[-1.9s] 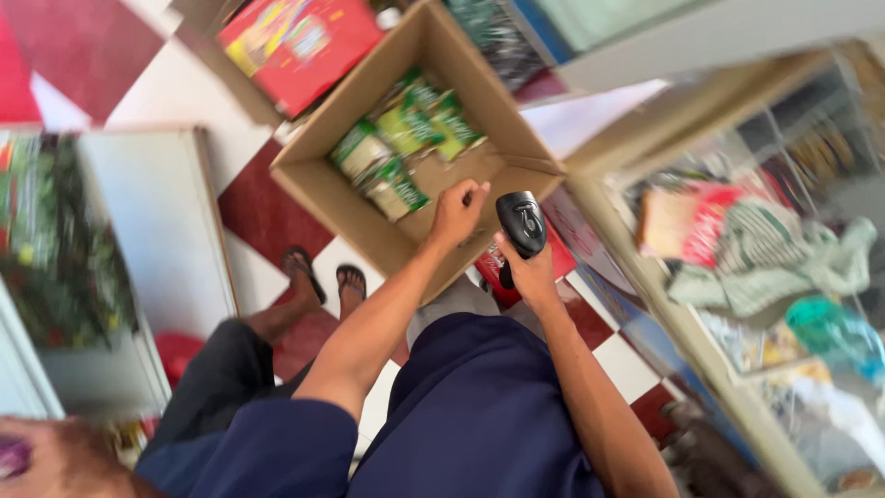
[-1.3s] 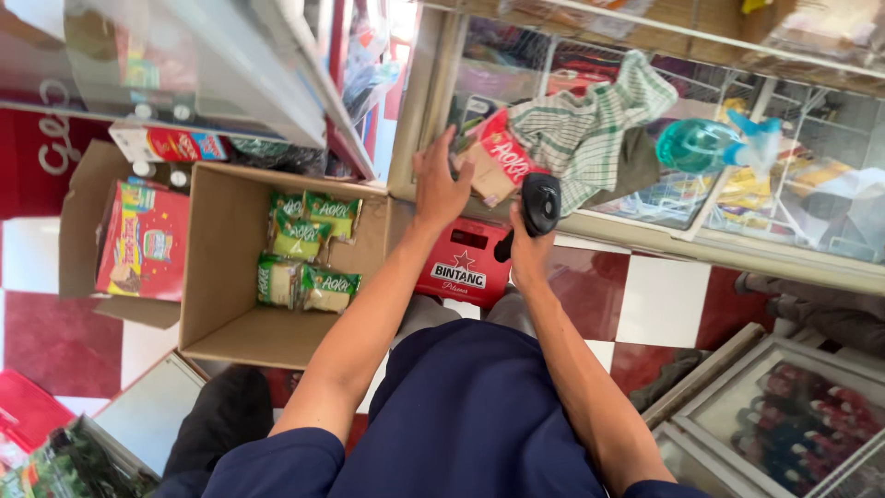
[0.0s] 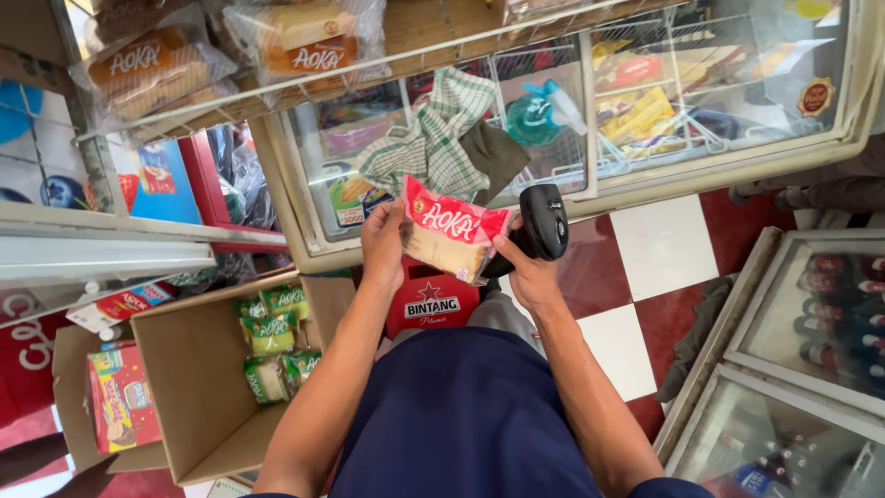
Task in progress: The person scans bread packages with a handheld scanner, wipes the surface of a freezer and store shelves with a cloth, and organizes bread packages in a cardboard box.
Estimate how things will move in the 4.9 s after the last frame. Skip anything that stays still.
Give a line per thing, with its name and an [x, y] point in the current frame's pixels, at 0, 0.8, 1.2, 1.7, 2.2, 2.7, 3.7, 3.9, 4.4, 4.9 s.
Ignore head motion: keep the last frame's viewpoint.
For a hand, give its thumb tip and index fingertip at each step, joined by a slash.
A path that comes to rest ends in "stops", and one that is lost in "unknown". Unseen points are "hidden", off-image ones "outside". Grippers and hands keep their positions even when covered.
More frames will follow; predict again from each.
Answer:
black handheld barcode scanner: [542, 224] [548, 209] [490, 200] [498, 196] [496, 174] [513, 179] [516, 207] [535, 163] [567, 100] [559, 93]
red Aoka bread package: [449, 232] [479, 228] [440, 223] [417, 221] [415, 218] [407, 195] [442, 160] [446, 151] [517, 148] [523, 163]
left hand: [398, 201]/[404, 214] [448, 216]/[428, 200] [448, 236]/[426, 202] [404, 235]/[404, 216] [412, 250]/[397, 211] [408, 242]/[387, 190] [439, 217]/[433, 159] [433, 216]/[446, 162] [482, 224]/[474, 220] [499, 133]/[464, 86]
right hand: [495, 242]/[516, 226] [508, 234]/[523, 215] [467, 224]/[466, 213] [469, 221]/[478, 201] [469, 207]/[477, 185] [486, 202]/[492, 196] [486, 228]/[488, 217] [506, 178]/[505, 157] [545, 125]/[539, 103] [550, 111]/[518, 120]

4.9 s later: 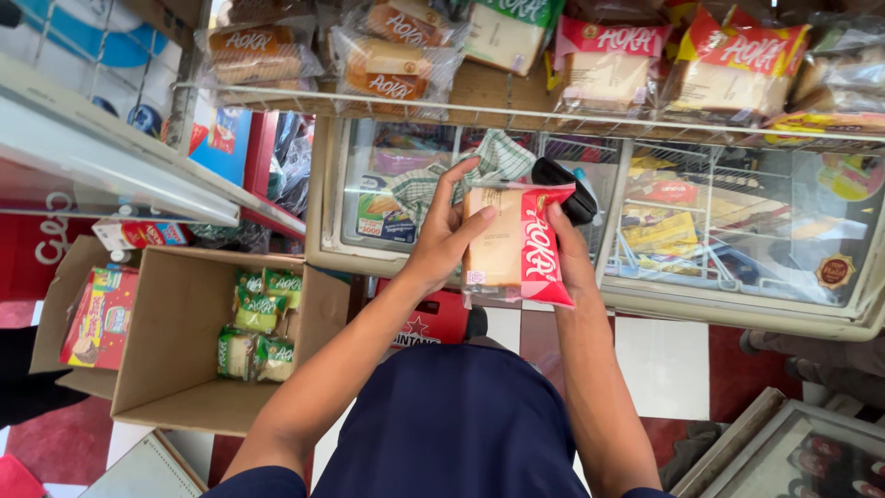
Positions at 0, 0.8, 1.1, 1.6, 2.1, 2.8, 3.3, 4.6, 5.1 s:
black handheld barcode scanner: [567, 190] [777, 83] [772, 47] [765, 37] [746, 37] [767, 107] [508, 188] hidden [383, 163]
red Aoka bread package: [516, 243] [607, 74] [606, 50] [608, 40] [611, 62] stops
green and white checked cloth: [463, 169] [463, 169] [463, 169] [463, 169] [463, 169] [495, 164] [419, 178] [461, 209] [469, 207]
left hand: [492, 215]/[476, 162] [582, 90]/[568, 74] [595, 73]/[590, 59] [593, 70]/[590, 54] [585, 78]/[583, 65] [493, 169]/[481, 147] [373, 187]/[369, 191] [420, 221]/[422, 185] [430, 251]/[438, 249]
right hand: [554, 204]/[525, 202] [661, 115]/[676, 111] [661, 88]/[677, 77] [656, 92]/[683, 82] [649, 93]/[679, 78] [671, 151]/[686, 139] [489, 228]/[502, 207] [433, 279]/[443, 216] [510, 220]/[473, 186]

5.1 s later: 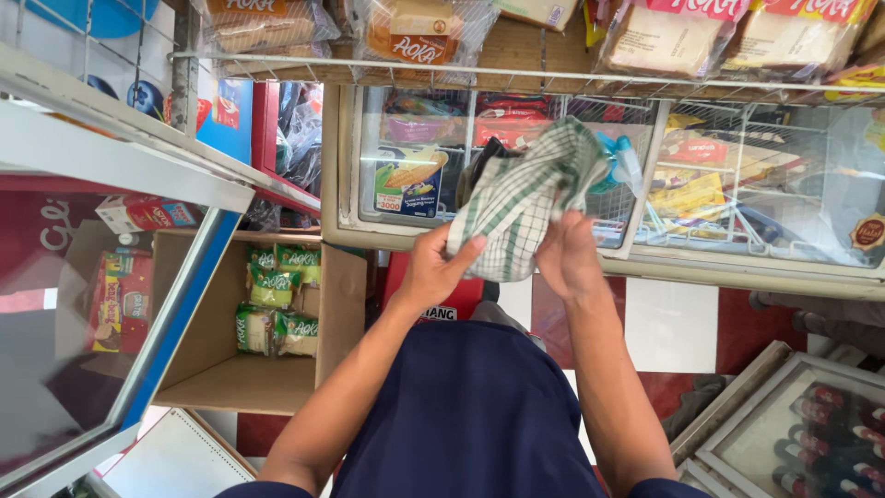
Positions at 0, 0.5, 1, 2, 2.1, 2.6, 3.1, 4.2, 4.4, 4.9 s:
green and white checked cloth: [526, 198] [524, 226] [513, 253] [495, 265] [509, 271] [506, 241] [490, 265] hidden hidden hidden
left hand: [486, 248]/[490, 243] [526, 270]/[490, 212] [478, 237]/[482, 231] [459, 249]/[442, 243] [461, 240]/[456, 242] [474, 254]/[429, 181] [459, 246]/[460, 228] unknown
right hand: [586, 218]/[536, 178] [534, 228]/[521, 222] [531, 251]/[528, 228] [562, 276]/[568, 261] [597, 239]/[586, 244] [534, 210]/[565, 168] [497, 271]/[509, 255] unknown

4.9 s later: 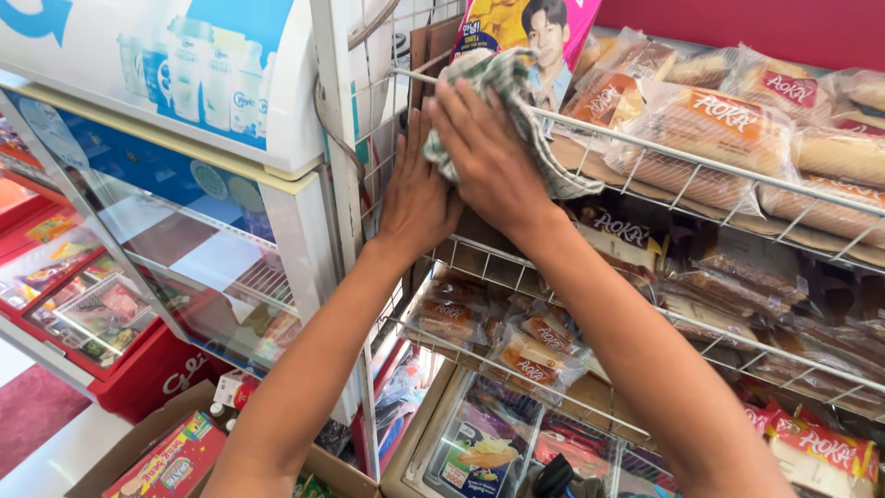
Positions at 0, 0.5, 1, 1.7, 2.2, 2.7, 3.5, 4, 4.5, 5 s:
green and white checked cloth: [505, 111] [545, 121] [735, 163] outside outside outside outside outside outside outside
left hand: [461, 189]/[442, 115] [474, 198]/[450, 115] [587, 214]/[604, 132] [841, 308]/outside outside outside outside outside outside outside
right hand: [471, 144]/[445, 95] [510, 147]/[465, 115] [712, 226]/[692, 182] outside outside outside outside outside outside outside

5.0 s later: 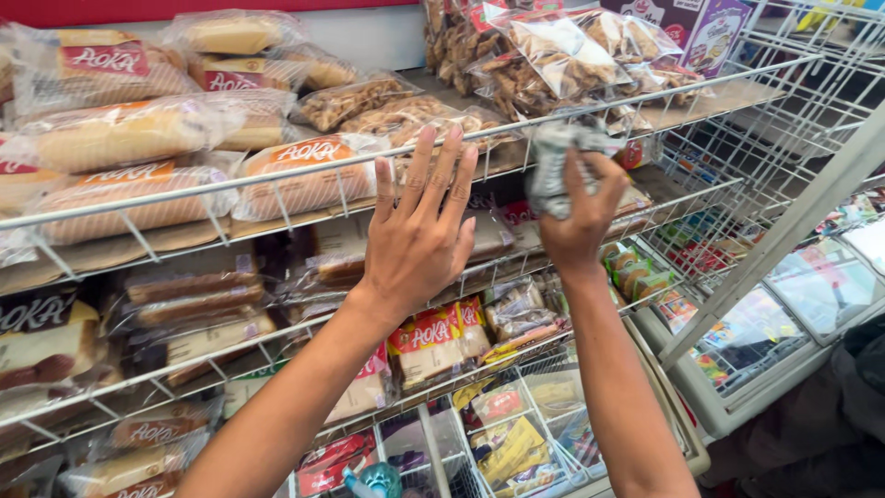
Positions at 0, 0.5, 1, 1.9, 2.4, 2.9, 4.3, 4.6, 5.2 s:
green and white checked cloth: [564, 163] [629, 148] [669, 144] [598, 290] [598, 299] [584, 297] [435, 345] [352, 367] [245, 397]
left hand: [469, 224]/[469, 146] [579, 193]/[612, 111] [604, 209]/[645, 140] [573, 348]/[573, 290] [537, 364]/[555, 318] [540, 352]/[544, 317] [342, 407]/[346, 365] [306, 427]/[303, 376] [204, 465]/[163, 413]
right hand: [544, 192]/[566, 147] [599, 180]/[627, 135] [636, 170]/[659, 138] [591, 307]/[609, 283] [574, 327]/[589, 298] [545, 328]/[561, 303] [424, 369]/[447, 333] [336, 396]/[347, 361] [239, 439]/[229, 388]

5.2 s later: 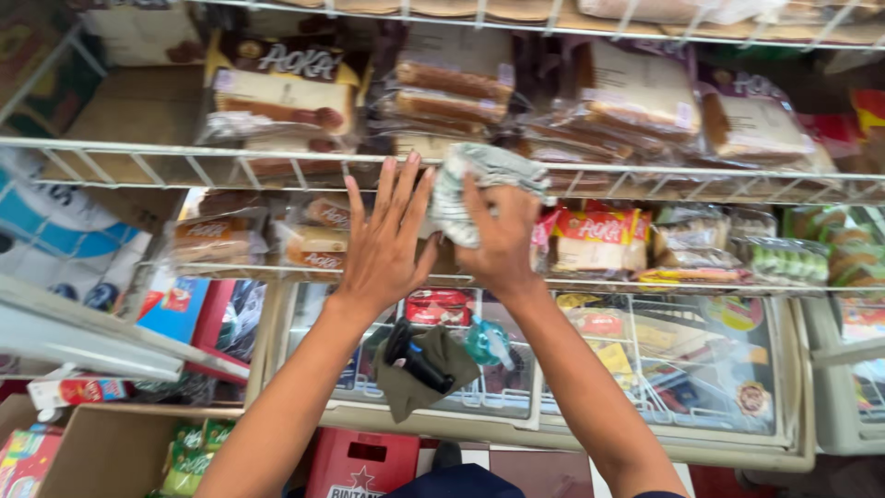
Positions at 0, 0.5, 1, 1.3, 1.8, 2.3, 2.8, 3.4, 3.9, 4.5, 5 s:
green and white checked cloth: [484, 187] [403, 182] [373, 197] [251, 196] [116, 208] outside [166, 298] [208, 288] [273, 289] [340, 288] [409, 290]
left hand: [435, 236]/[423, 172] [345, 243]/[305, 180] [309, 214]/[289, 153] [181, 234]/[103, 174] [66, 268]/outside [78, 306]/outside [154, 339]/[99, 297] [199, 336]/[157, 296] [266, 327]/[247, 281] [318, 331]/[306, 283] [337, 328]/[323, 279]
right hand: [463, 225]/[476, 172] [385, 224]/[383, 173] [356, 233]/[357, 185] [247, 246]/[224, 181] [133, 259]/[57, 199] outside [203, 303]/[168, 273] [228, 313]/[207, 292] [287, 304]/[279, 285] [343, 303]/[348, 283] [421, 297]/[438, 279]

